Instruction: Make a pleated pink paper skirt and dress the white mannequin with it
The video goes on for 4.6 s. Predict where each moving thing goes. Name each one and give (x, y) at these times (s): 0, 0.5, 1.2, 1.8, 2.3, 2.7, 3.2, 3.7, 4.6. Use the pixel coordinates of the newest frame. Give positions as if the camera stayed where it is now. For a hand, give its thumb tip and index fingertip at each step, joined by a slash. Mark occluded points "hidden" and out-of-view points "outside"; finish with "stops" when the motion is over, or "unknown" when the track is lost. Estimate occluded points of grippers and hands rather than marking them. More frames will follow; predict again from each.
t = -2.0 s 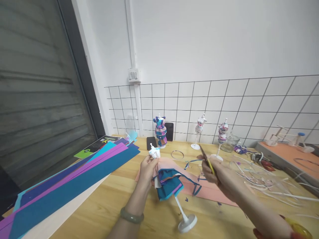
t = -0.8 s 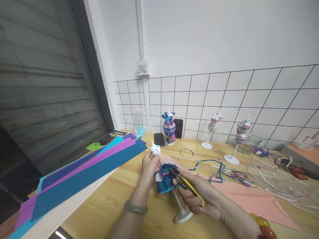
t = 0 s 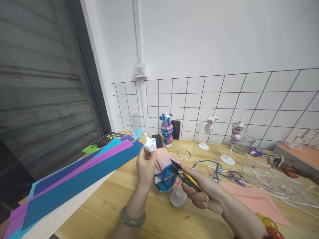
left hand: (155, 151)/(153, 145) (157, 151)/(150, 142) (158, 152)/(151, 142) (157, 151)/(151, 143) (160, 153)/(153, 144) (160, 154)/(154, 143) (159, 153)/(151, 143) (158, 153)/(150, 143) (161, 156)/(153, 144)

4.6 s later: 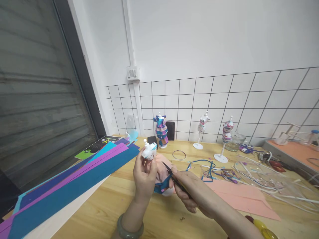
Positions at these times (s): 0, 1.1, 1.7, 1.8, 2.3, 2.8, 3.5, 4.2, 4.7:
white mannequin with layered paper skirt: (159, 173) (162, 174) (163, 175) (164, 175) (164, 177) (165, 179) stops
left hand: (154, 158)/(146, 147) (156, 160)/(148, 147) (158, 160)/(150, 147) (158, 161)/(150, 146) (159, 160)/(151, 146) (160, 160)/(154, 148) (161, 159)/(157, 150) stops
right hand: (171, 167)/(172, 188) (171, 165)/(172, 188) (171, 165)/(173, 187) (171, 165)/(173, 186) (171, 164)/(184, 191) (171, 166)/(180, 185) (171, 165)/(183, 189) (170, 166)/(178, 184) (174, 162)/(180, 183)

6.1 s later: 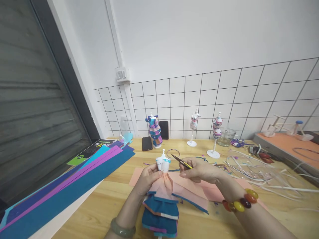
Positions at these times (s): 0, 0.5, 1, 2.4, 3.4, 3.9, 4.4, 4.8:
white mannequin with layered paper skirt: (162, 196) (163, 196) (165, 196) (177, 189) (189, 166) (188, 168) (192, 170) (186, 175)
yellow and black scissors: (183, 163) (190, 163) hidden hidden (207, 169) hidden hidden hidden
pink paper piece with blue trim: (190, 191) (197, 182) (210, 187) stops
left hand: (166, 173)/(168, 166) (167, 174)/(169, 166) (168, 174)/(169, 165) (159, 166)/(171, 164) (193, 200)/(189, 203) (190, 193)/(187, 197) (178, 185)/(182, 188) (170, 175)/(170, 173)
right hand: (181, 176)/(185, 171) (191, 168)/(194, 169) (179, 161)/(178, 156) (188, 170)/(183, 158) (198, 150)/(191, 139) (191, 149)/(187, 137) (191, 148)/(189, 135) (182, 154)/(180, 142)

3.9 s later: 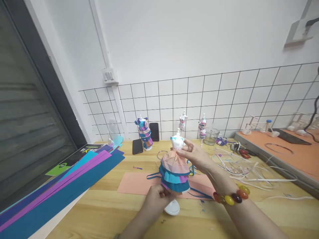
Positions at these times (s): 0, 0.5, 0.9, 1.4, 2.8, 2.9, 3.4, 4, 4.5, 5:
white mannequin with layered paper skirt: (175, 169) (179, 171) (173, 177) (170, 176) (169, 178) (169, 178) (171, 176) (168, 170) (165, 173) (168, 168)
left hand: (178, 195)/(175, 198) (166, 188)/(170, 190) (158, 179)/(158, 176) (155, 179)/(159, 182) (153, 179)/(156, 178) (153, 179)/(156, 180) (155, 179)/(159, 181) (157, 181)/(160, 178) (158, 182)/(164, 183) (159, 183)/(164, 181)
right hand: (177, 151)/(174, 139) (178, 150)/(176, 137) (169, 156)/(168, 144) (167, 156)/(167, 144) (168, 158)/(166, 144) (168, 158)/(167, 143) (168, 155)/(168, 143) (168, 151)/(174, 141) (164, 154)/(171, 143) (169, 150)/(173, 140)

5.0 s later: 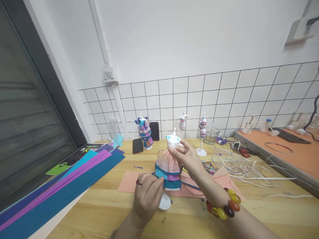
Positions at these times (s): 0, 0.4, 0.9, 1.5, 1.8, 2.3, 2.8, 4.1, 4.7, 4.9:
white mannequin with layered paper skirt: (169, 167) (175, 159) (165, 168) stops
left hand: (159, 182)/(165, 180) (149, 174)/(152, 169) (144, 169)/(144, 164) (149, 170)/(150, 166) (150, 170)/(151, 165) (149, 170)/(150, 165) (149, 170)/(150, 165) (145, 167)/(140, 159) (145, 166)/(139, 159) (145, 166)/(142, 161)
right hand: (170, 149)/(174, 140) (178, 144)/(182, 131) (165, 157)/(172, 135) (164, 157)/(169, 137) (165, 156)/(168, 137) (165, 156)/(168, 137) (165, 157)/(168, 136) (170, 152)/(171, 137) (165, 158)/(167, 138) (164, 157)/(168, 137)

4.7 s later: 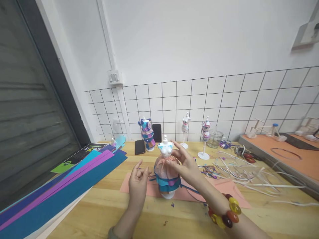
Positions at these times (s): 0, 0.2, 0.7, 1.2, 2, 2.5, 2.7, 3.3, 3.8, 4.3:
left hand: (148, 168)/(142, 160) (148, 167)/(144, 162) (148, 167)/(148, 164) (149, 169)/(147, 164) (167, 159)/(167, 151) (167, 156)/(168, 150) (167, 156)/(167, 152) (169, 156)/(169, 155) (169, 156)/(170, 152) (169, 157)/(169, 150)
right hand: (167, 160)/(170, 140) (167, 159)/(171, 139) (167, 159)/(171, 139) (167, 159)/(170, 139) (169, 159)/(165, 156) (169, 157)/(165, 152) (169, 157)/(164, 153) (170, 157)/(166, 155) (171, 156)/(165, 152) (176, 150)/(176, 137)

